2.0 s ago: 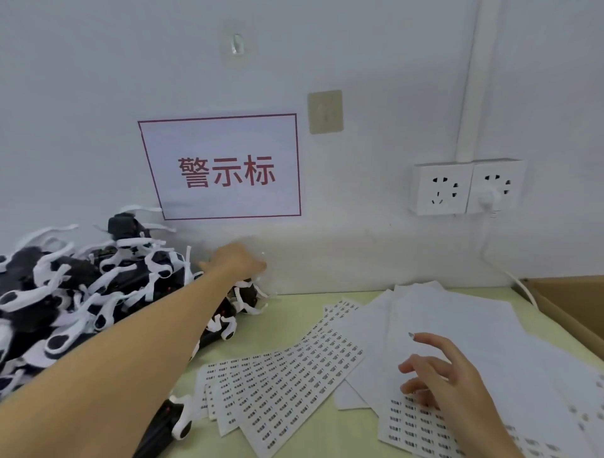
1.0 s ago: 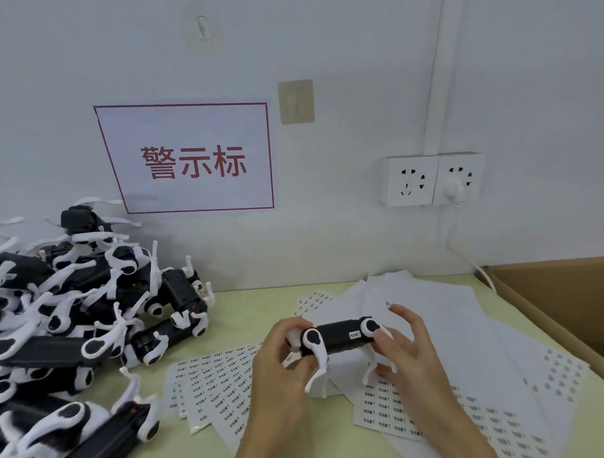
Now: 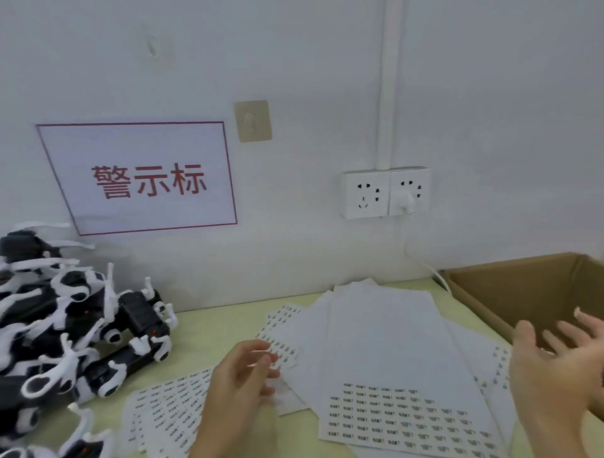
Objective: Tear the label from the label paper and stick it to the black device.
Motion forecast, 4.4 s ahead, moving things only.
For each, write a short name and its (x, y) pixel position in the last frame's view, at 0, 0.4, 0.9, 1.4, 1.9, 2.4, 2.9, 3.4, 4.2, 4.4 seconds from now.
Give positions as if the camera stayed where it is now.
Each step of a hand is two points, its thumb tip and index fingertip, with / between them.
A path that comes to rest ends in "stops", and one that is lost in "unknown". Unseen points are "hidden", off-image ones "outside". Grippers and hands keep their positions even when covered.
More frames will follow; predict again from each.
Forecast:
black and white robot dog toy: (142, 315) (140, 319) (138, 322) (244, 314) (298, 352) (302, 363) hidden hidden hidden hidden
black and white robot dog toy: (123, 364) (123, 364) (123, 364) (123, 364) (123, 364) (123, 364) (123, 364) (128, 352) (338, 322) (362, 322)
small white printed label: (381, 314) (410, 310) (411, 310) (381, 305) (354, 305) (345, 309) (362, 310) (378, 311) hidden hidden
left hand: (264, 360)/(270, 351) (161, 298)/(161, 276) (128, 301)/(153, 291) (270, 318)/(245, 306) (319, 367)/(301, 338) (303, 373)/(292, 328) (211, 317)/(209, 305) (128, 381)/(134, 345) (296, 344)/(335, 346) (323, 359)/(356, 367)
right hand: (520, 324)/(576, 315) (396, 334)/(407, 311) (396, 331)/(407, 309) (365, 328)/(376, 307) (335, 336)/(348, 306) (331, 349)/(341, 310) outside/(589, 381) (365, 340)/(371, 312) (390, 304)/(355, 311) (394, 312)/(381, 311)

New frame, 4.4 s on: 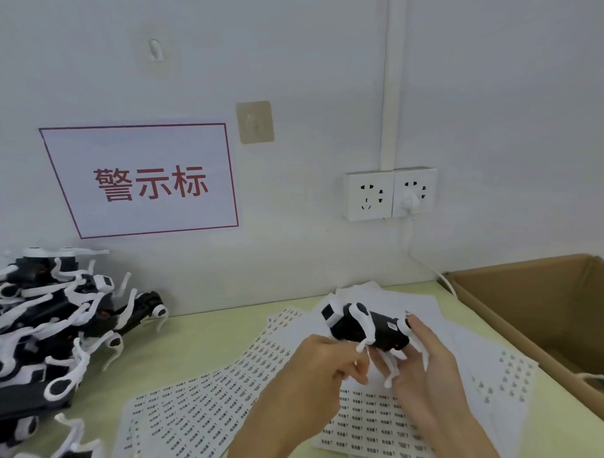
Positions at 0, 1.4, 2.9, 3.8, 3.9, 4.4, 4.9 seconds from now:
black and white robot dog toy: hidden hidden (144, 312) (144, 312) (144, 312) (151, 310) (157, 308)
small white printed label: hidden (389, 322) (374, 307) (388, 328) (389, 326) (379, 329) (377, 328)
left hand: (329, 364)/(363, 373) (288, 314)/(298, 313) (356, 364)/(330, 297) unknown
right hand: (402, 317)/(388, 315) (352, 315)/(355, 302) (369, 331)/(368, 306) (393, 336)/(384, 331) (392, 334)/(380, 328) (386, 344)/(376, 334) (383, 341)/(374, 332)

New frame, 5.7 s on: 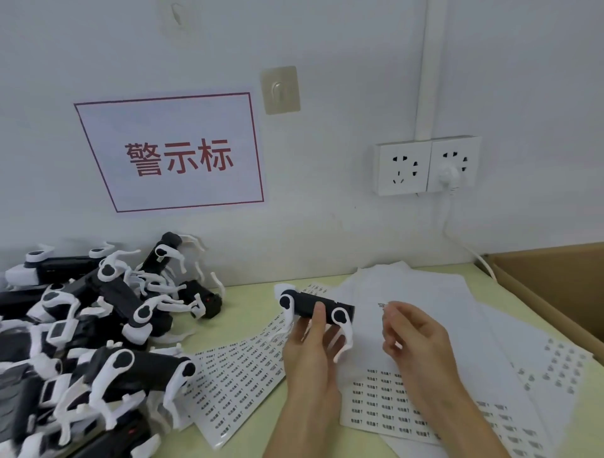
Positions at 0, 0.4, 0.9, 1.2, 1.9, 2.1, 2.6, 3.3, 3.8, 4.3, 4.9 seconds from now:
black and white robot dog toy: (316, 308) (323, 309) (324, 306) (325, 305) stops
small white printed label: (381, 305) (360, 315) (348, 317) (342, 317) (347, 312) stops
left hand: (326, 305)/(331, 305) (332, 312)/(334, 313) (326, 311)/(338, 309) (330, 310)/(342, 313) (345, 316)/(350, 318) (343, 315)/(347, 316) (348, 315)/(356, 319) (346, 316)/(353, 315) (344, 314)/(349, 309) (347, 311)/(358, 317) (342, 313)/(349, 312)
right hand: (381, 309)/(377, 315) (363, 316)/(359, 317) (352, 315)/(352, 310) (344, 317)/(340, 313) (350, 312)/(347, 307) (348, 314)/(343, 311) (351, 312)/(348, 306) (347, 313)/(341, 313) (349, 312)/(346, 308) (347, 312)/(343, 311) (344, 314)/(337, 318)

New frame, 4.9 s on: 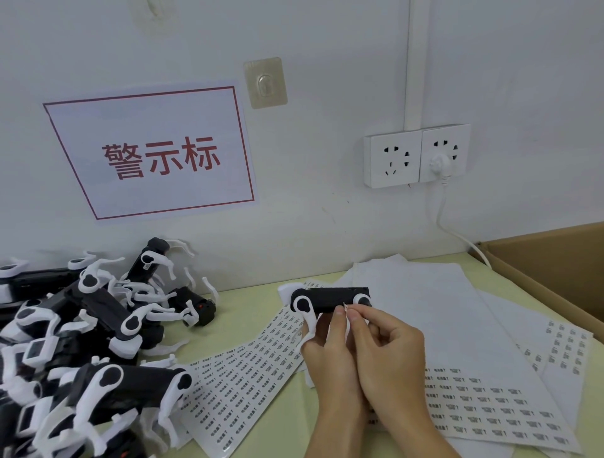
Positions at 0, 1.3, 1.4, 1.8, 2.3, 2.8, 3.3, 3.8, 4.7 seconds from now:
left hand: (344, 310)/(351, 308) (343, 309)/(347, 311) (345, 308)/(350, 311) (345, 305)/(358, 311) (340, 303)/(353, 303) (348, 306)/(356, 306) (342, 306)/(356, 308) (335, 301)/(351, 301) (348, 303)/(354, 294)
right hand: (346, 310)/(340, 314) (349, 309)/(346, 312) (350, 309)/(346, 309) (350, 311)/(346, 314) (352, 313)/(351, 316) (355, 305)/(369, 283) (355, 314)/(360, 287) (361, 315)/(363, 283) (367, 313)/(366, 286)

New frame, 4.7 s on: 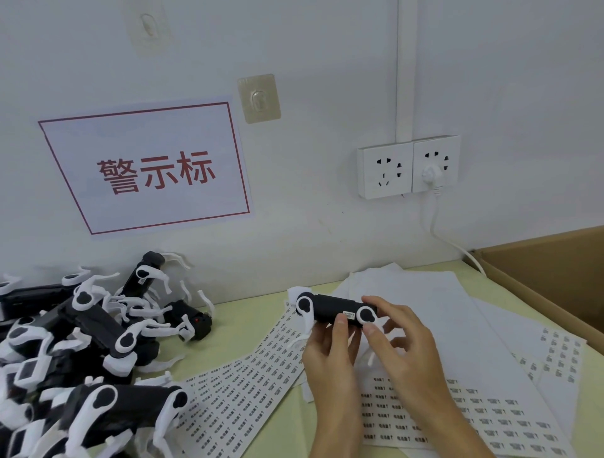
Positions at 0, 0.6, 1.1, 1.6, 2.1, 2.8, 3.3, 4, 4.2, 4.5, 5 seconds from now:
black and white robot dog toy: (335, 310) (544, 268) hidden hidden hidden hidden hidden hidden hidden hidden hidden
black and white robot dog toy: (189, 320) (189, 320) (197, 326) (227, 306) (333, 319) (365, 299) (317, 319) stops
black and white robot dog toy: hidden hidden hidden hidden (279, 333) (268, 366) (254, 359) stops
large white label sheet: (436, 365) (436, 365) (436, 365) (436, 365) (436, 365) (436, 365) (436, 365) (429, 340) (420, 341) (419, 345) (413, 346)
left hand: (344, 315)/(350, 305) (328, 311)/(354, 315) (204, 298)/(207, 294) (211, 298)/(210, 290) (343, 361)/(344, 360) (319, 347)/(327, 332) (303, 346)/(280, 314) (463, 381)/(417, 326) (437, 364)/(396, 322) (436, 342)/(452, 339) (462, 334)/(459, 344)
right hand: (363, 325)/(361, 298) (588, 298)/(537, 277) (474, 304)/(452, 295) (467, 304)/(446, 296) (341, 306)/(312, 325) (372, 330)/(369, 292) (345, 345)/(342, 297) (486, 349)/(484, 359) (479, 359)/(470, 364) (470, 340)/(457, 337) (462, 345)/(457, 331)

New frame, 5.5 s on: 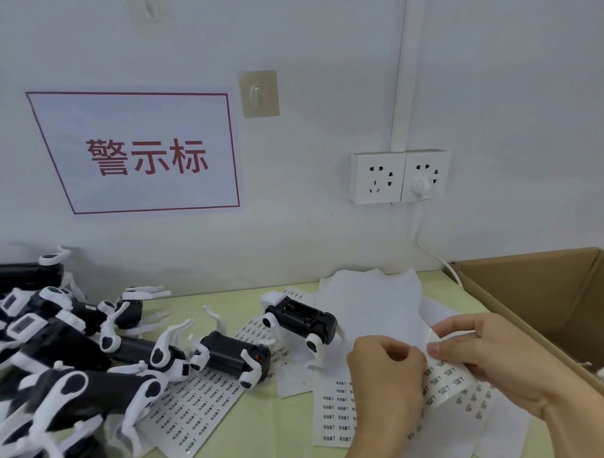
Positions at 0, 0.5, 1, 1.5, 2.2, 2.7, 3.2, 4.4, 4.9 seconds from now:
black and white robot dog toy: (301, 319) (301, 319) (301, 319) (301, 319) (306, 319) (312, 315) (320, 294) (332, 300) (333, 298)
large white label sheet: (377, 349) (380, 364) stops
small white printed label: hidden hidden hidden hidden (374, 312) (368, 308) (370, 292) (347, 304) (343, 305)
left hand: (414, 350)/(423, 361) (373, 301)/(379, 304) (361, 319)/(359, 324) (364, 314)/(368, 322) (278, 306)/(298, 276) (288, 326)/(303, 283) (324, 308)/(313, 304) (346, 321)/(345, 275) (349, 315)/(348, 273)
right hand: (430, 361)/(426, 351) (434, 322)/(430, 337) (373, 297)/(360, 310) (374, 298)/(362, 310) (377, 312)/(371, 317) (375, 314)/(365, 313) (362, 311)/(369, 293) (353, 302)/(351, 301) (351, 302)/(346, 303)

